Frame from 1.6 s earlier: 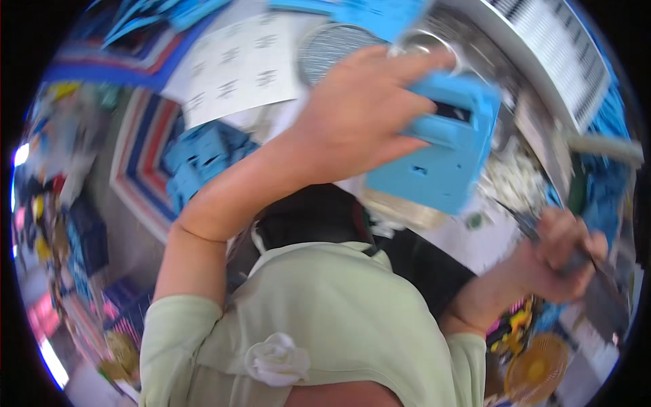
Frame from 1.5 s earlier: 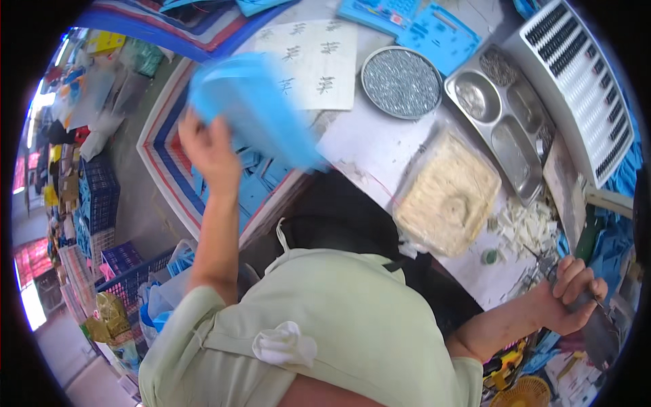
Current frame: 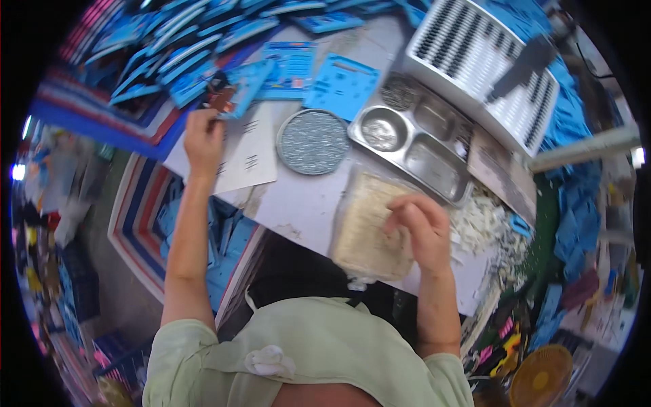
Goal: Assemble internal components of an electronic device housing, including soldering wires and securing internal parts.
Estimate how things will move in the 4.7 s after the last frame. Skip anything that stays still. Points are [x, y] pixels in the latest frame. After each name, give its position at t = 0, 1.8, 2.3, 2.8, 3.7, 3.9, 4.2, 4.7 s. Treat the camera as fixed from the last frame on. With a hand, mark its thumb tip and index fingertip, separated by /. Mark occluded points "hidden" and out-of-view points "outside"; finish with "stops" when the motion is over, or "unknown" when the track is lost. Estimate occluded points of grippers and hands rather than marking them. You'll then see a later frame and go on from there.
open blue housing with circuit board and wires: [238, 90] [385, 220] [384, 218] [380, 221] stops
small round black speaker: hidden hidden hidden hidden hidden [527, 140] [542, 147] [387, 256]
left hand: [219, 122]/[216, 114] [353, 289]/[367, 283] [353, 286]/[368, 282] [324, 289]/[327, 284] [326, 269]/[335, 260] [327, 266]/[335, 259] [330, 265]/[339, 257] [332, 266]/[340, 258]
right hand: [406, 206]/[389, 206] [378, 275]/[380, 263] [377, 267]/[375, 256] [343, 272]/[349, 261] [530, 146]/[532, 144] [528, 143]/[531, 140] [543, 155]/[547, 151] [394, 260]/[392, 250]

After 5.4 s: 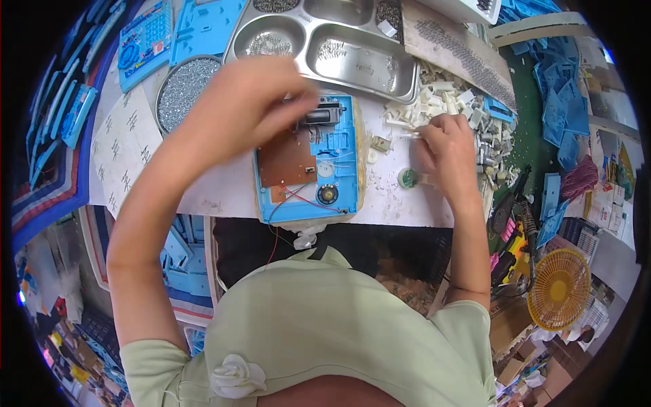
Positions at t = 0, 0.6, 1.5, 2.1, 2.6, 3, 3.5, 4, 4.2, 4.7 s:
white plastic latch piece: hidden hidden [381, 233] [401, 234] [412, 235] [396, 203] [347, 172] [335, 167] [329, 167] [340, 168]
small metal coil spring: hidden hidden [355, 234] [376, 235] [389, 234] [371, 191] [327, 170] hidden hidden hidden
left hand: [299, 122]/[301, 111] [328, 36]/[328, 28] [339, 194]/[349, 185] [342, 163]/[338, 154] [343, 163]/[337, 154] [332, 165]/[336, 160] [311, 146]/[313, 142] [320, 148]/[319, 144] [304, 155]/[304, 151] [300, 157]/[301, 151]
right hand: [425, 144]/[422, 135] [444, 159]/[445, 157] [379, 252]/[371, 223] [398, 260]/[393, 220] [409, 260]/[405, 220] [387, 219]/[395, 191] [360, 180]/[356, 165] [343, 180]/[340, 164] [340, 178]/[335, 161] [475, 164]/[480, 147]

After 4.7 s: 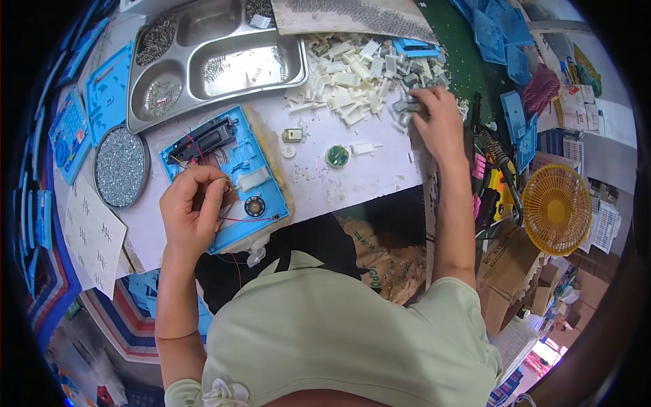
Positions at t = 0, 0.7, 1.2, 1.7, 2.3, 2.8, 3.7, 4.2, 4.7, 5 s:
small silver electric motor: [415, 105] [337, 134] [381, 111] [360, 146] [346, 151] [280, 197] [272, 208] [307, 143] [289, 122] [292, 122]
left hand: [219, 182]/[218, 177] [320, 136]/[306, 134] [320, 20]/[304, 12] [340, 35]/[333, 32] [254, 222]/[256, 213] [268, 219]/[258, 192] [255, 221]/[247, 213] [253, 173]/[251, 160] [257, 178]/[253, 162] [254, 173]/[251, 167]
right hand: [414, 113]/[412, 93] [334, 149]/[334, 112] [370, 126]/[386, 92] [365, 163]/[356, 136] [356, 157]/[341, 136] [283, 217]/[263, 182] [279, 217]/[268, 205] [309, 156]/[304, 129] [290, 136]/[287, 110] [292, 136]/[289, 110]

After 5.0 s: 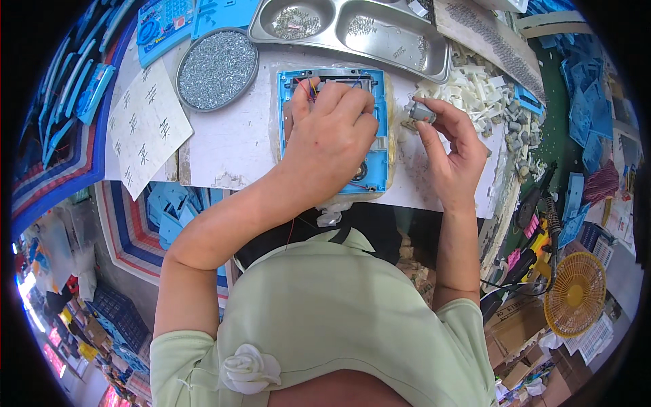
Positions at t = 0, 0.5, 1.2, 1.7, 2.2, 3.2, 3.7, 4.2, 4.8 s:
small silver electric motor: [422, 112] [374, 113] [376, 115] hidden hidden [372, 115] stops
black-handled soldering iron: [554, 223] [554, 223] [554, 223] [554, 223] [554, 223] [554, 223] [554, 223] [531, 259] [448, 176]
left hand: [364, 140]/[367, 133] [318, 166]/[324, 154] [319, 122]/[313, 103] [312, 115]/[305, 109] [308, 119]/[302, 115] [359, 116]/[364, 107] [359, 126]/[362, 120] [356, 129]/[360, 120] [355, 131]/[362, 120]
right hand: [417, 125]/[425, 100] [376, 125]/[379, 105] [380, 128]/[379, 107] [345, 113]/[337, 87] [334, 112]/[328, 101] [422, 126]/[427, 118] [546, 257]/[543, 250] [535, 272]/[539, 255] [436, 188]/[446, 168]

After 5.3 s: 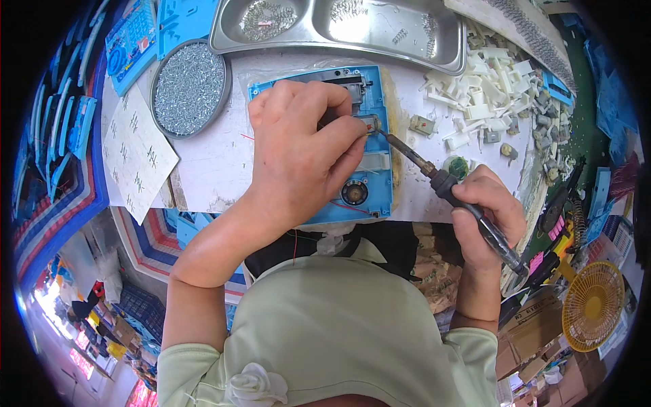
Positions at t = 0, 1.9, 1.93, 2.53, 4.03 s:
black-handled soldering iron: [461, 199] [448, 213] [448, 213] [467, 204] [477, 203]
right hand: [446, 210]/[458, 185] [434, 212]/[439, 206] [434, 212]/[438, 207] [447, 215]/[463, 191] [458, 210]/[474, 190]

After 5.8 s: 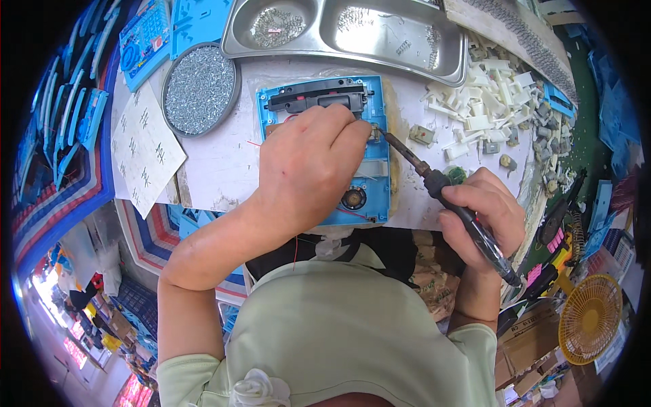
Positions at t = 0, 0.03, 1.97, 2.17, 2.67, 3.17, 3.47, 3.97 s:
black-handled soldering iron: [454, 200] [454, 200] [463, 186] [470, 188] [470, 191] [471, 195] stops
right hand: [436, 210]/[450, 188] [435, 209]/[450, 187] [456, 195]/[462, 168] [464, 199]/[472, 170] [462, 203]/[471, 175] [463, 206]/[473, 180] stops

